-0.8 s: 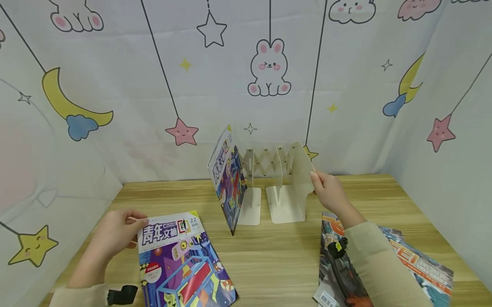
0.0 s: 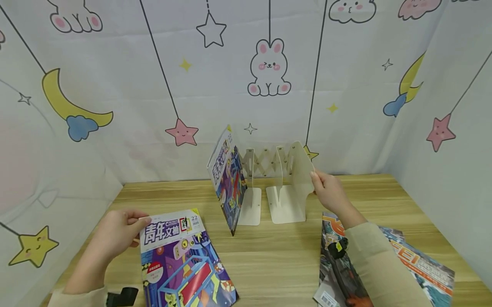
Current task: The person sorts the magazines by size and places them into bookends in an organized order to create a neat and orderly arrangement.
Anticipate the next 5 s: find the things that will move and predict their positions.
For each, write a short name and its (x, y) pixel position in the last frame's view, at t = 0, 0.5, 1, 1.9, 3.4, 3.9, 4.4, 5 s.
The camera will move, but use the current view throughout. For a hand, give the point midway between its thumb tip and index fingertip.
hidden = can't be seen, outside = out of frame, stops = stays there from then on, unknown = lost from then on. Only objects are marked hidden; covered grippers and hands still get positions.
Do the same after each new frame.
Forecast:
left hand: (149, 217) (151, 216) (153, 215) (157, 216) (161, 216) (159, 216) (157, 215) (153, 215)

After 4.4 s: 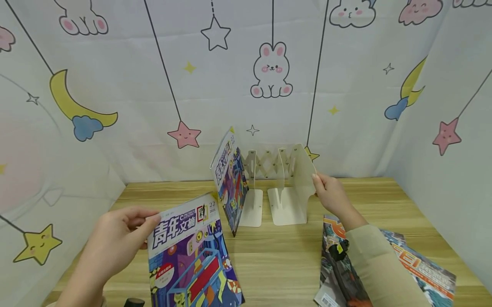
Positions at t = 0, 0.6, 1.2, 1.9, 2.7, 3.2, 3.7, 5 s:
purple illustrated magazine: (191, 256) (191, 253) (190, 251) (187, 247) (184, 243) (184, 243) (193, 246) (209, 231)
left hand: (160, 214) (156, 214) (153, 211) (148, 210) (142, 211) (139, 212) (145, 219) (166, 211)

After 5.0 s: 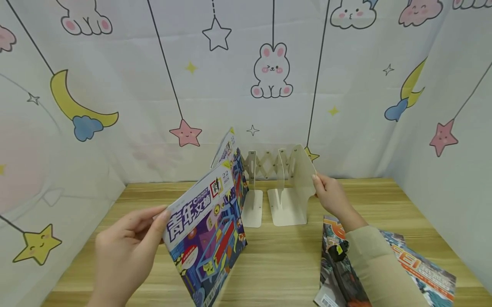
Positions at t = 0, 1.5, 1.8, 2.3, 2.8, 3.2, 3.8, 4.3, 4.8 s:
purple illustrated magazine: (209, 230) (220, 218) (223, 214) (227, 208) (225, 210) (227, 209) (223, 198) (222, 192) (219, 187)
left hand: (166, 210) (184, 199) (189, 196) (195, 195) (194, 196) (198, 195) (194, 183) (193, 176) (188, 170)

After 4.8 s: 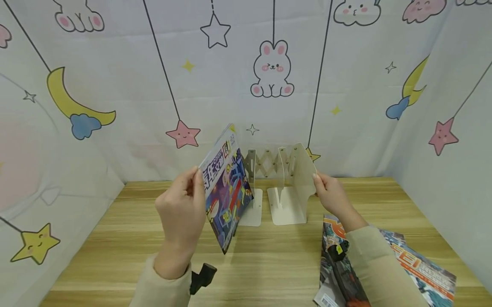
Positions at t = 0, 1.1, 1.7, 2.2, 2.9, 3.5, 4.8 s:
purple illustrated magazine: (227, 187) (233, 196) (232, 196) (234, 193) (239, 190) stops
left hand: (194, 171) (210, 185) (210, 188) (213, 185) (221, 179) (224, 174) (222, 169)

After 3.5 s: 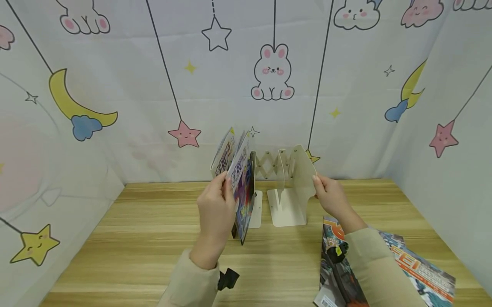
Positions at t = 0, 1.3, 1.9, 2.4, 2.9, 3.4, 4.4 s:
left hand: (225, 175) (222, 170) (217, 169) (215, 168) (212, 166) (207, 167) (218, 175)

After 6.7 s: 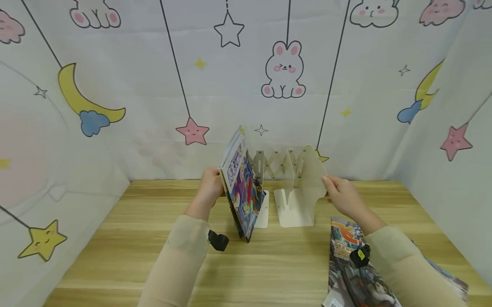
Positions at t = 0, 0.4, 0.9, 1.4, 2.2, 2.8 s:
right hand: (316, 176) (317, 180) (318, 183) (321, 200) (338, 220) (354, 227)

